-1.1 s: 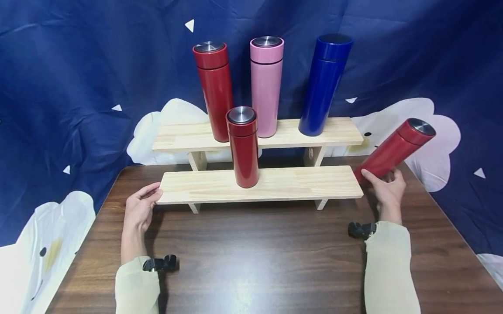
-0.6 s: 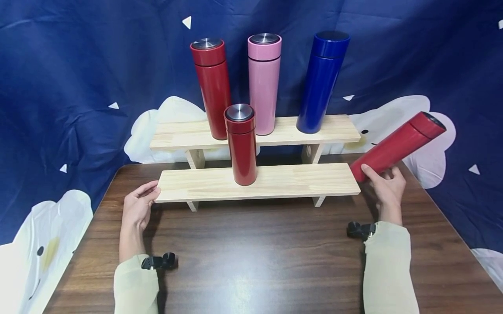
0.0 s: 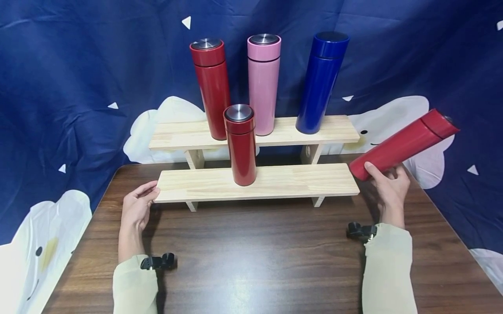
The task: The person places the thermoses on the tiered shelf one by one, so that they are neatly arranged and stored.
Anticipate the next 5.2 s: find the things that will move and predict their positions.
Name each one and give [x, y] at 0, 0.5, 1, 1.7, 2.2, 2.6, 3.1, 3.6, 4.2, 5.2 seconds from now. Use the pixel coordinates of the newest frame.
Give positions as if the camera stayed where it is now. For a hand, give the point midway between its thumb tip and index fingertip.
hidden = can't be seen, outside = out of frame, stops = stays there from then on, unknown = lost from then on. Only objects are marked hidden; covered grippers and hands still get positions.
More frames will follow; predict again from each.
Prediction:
red thermos with silver top: [402, 146] [390, 140] [373, 137] [354, 133] [338, 133] [328, 132] [315, 134] [302, 137] [293, 140] hidden
right hand: [380, 161] [369, 157] [355, 156] [340, 154] [328, 154] [320, 153] [310, 154] [299, 157] [292, 159] unknown

